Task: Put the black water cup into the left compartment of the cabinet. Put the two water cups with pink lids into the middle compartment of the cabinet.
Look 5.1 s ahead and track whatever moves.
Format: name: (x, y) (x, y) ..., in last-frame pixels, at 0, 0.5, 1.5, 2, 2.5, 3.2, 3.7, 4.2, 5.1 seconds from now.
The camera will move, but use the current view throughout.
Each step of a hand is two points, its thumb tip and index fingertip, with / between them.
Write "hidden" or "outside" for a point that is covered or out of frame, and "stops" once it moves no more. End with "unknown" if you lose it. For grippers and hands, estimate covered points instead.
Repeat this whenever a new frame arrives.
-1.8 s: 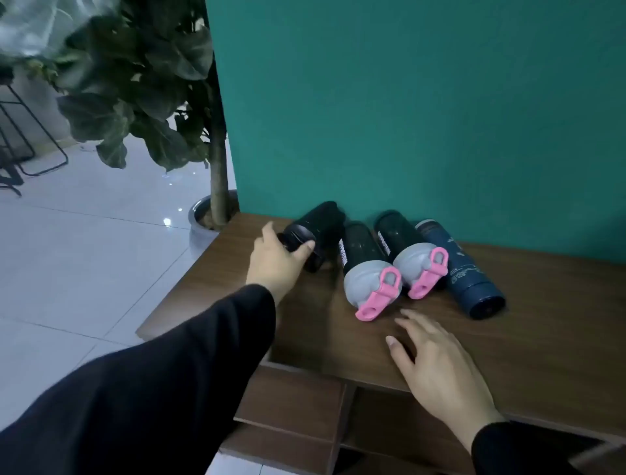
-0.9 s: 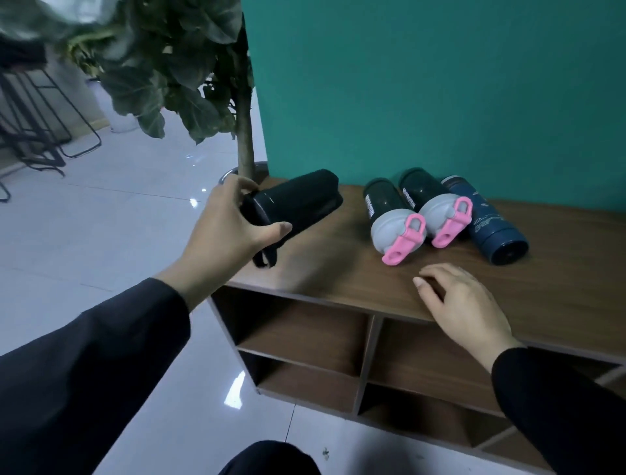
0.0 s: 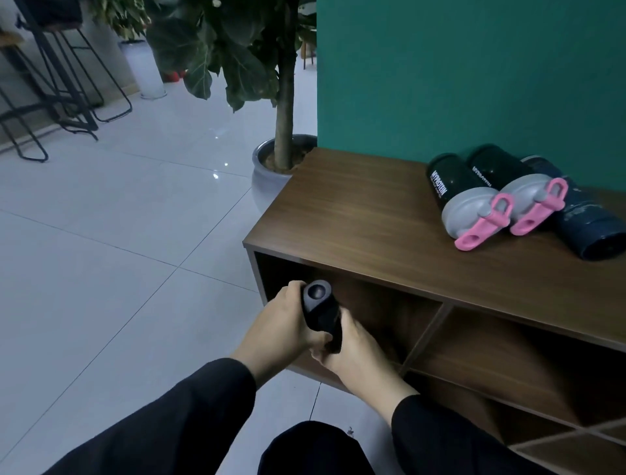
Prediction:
black water cup: (322, 313) (315, 300) (309, 297) stops
shaker cup with pink lid: (466, 199) (466, 199) (461, 192) (420, 346) (376, 331) (373, 311) stops
shaker cup with pink lid: (515, 186) (515, 186) (515, 186) (515, 186) (515, 186) (515, 186) (515, 186) (511, 182) (495, 182)
left hand: (332, 338)/(313, 295) (323, 306)/(306, 268) (308, 311)/(300, 323) (401, 375)/(375, 300) (390, 355)/(372, 302) (382, 327)/(368, 297) (370, 328)/(363, 327) (377, 327)/(379, 341) (388, 324)/(388, 342)
right hand: (312, 347)/(327, 309) (369, 285)/(365, 297) (453, 199)/(504, 195) (407, 407)/(437, 305) (366, 352)/(391, 309) (367, 340)/(386, 299) (478, 272)/(466, 281) (505, 180)/(538, 208) (502, 176)/(542, 187)

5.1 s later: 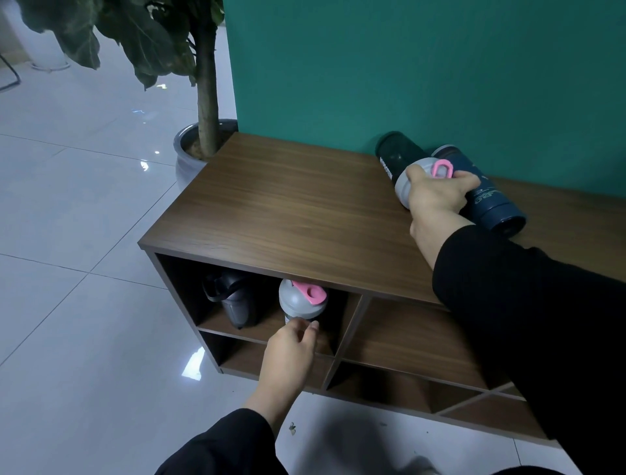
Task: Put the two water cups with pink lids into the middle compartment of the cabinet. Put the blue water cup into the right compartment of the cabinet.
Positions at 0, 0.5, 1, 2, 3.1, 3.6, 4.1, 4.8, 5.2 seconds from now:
shaker cup with pink lid: (412, 170) (498, 272) (448, 408) (400, 326) stops
blue patterned water cup: (482, 194) (482, 194) (482, 194) (482, 194) (453, 189) (579, 236) (530, 441) (503, 355) (501, 350)
left hand: (314, 320)/(315, 339) (323, 330)/(345, 350) (391, 369)/(397, 387) (392, 350)/(389, 319) (369, 356)/(379, 356) (384, 342)/(397, 353) (421, 372)/(439, 396) (433, 388)/(436, 402) (441, 368)/(447, 374)
right hand: (415, 164)/(450, 175) (529, 304)/(578, 223) outside/(485, 397) (375, 332)/(412, 309) (440, 219)/(489, 200) (593, 283)/outside (526, 460)/(600, 428) (476, 346)/(511, 326) (478, 335)/(509, 322)

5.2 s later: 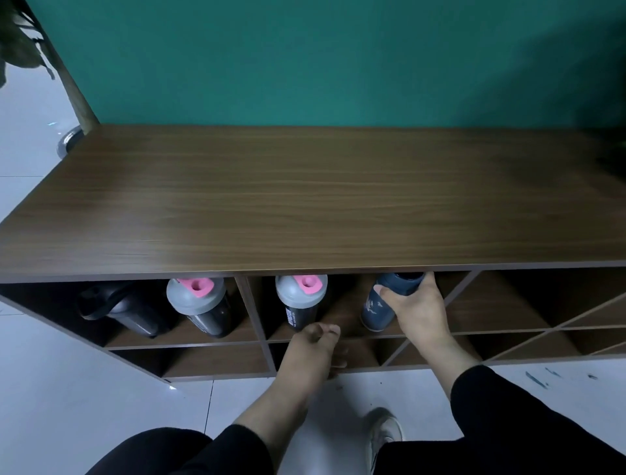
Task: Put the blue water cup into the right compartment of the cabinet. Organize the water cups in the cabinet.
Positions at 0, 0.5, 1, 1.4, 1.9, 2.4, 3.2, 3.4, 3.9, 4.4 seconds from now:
shaker cup with pink lid: (301, 300) (301, 300) (301, 300) (301, 300) (301, 300) (301, 300) (301, 300) (301, 300) (301, 298) (320, 296)
left hand: (336, 330)/(343, 335) (352, 327)/(348, 310) (380, 325)/(370, 294) (371, 312)/(360, 283) (364, 327)/(368, 296) (360, 319)/(360, 287) (359, 330)/(361, 300) (339, 330)/(355, 333) (302, 328)/(289, 293) (316, 319)/(307, 285)
right hand: (374, 289)/(401, 269) (371, 313)/(401, 287) (390, 317)/(395, 289) (388, 314)/(394, 296) (393, 307)/(390, 290) (388, 311)/(384, 293) (388, 312)/(384, 300) (369, 330)/(362, 333) (319, 318)/(315, 286) (331, 324)/(333, 280)

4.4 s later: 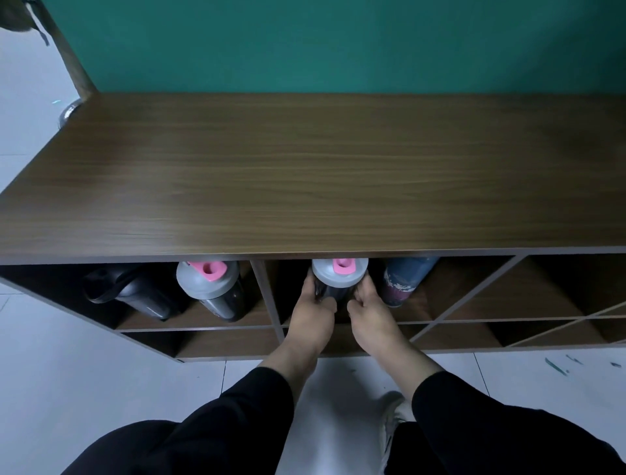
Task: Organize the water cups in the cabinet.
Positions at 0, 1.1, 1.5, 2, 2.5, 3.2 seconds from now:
left hand: (334, 304)/(324, 268) (216, 301)/(212, 281) (213, 289)/(207, 282) (124, 308)/(124, 300) (120, 297)/(123, 284) (135, 298)/(130, 282)
right hand: (350, 310)/(352, 263) (232, 307)/(242, 282) (227, 321)/(249, 286) (183, 342)/(187, 307) (153, 302)/(165, 268) (165, 307)/(171, 277)

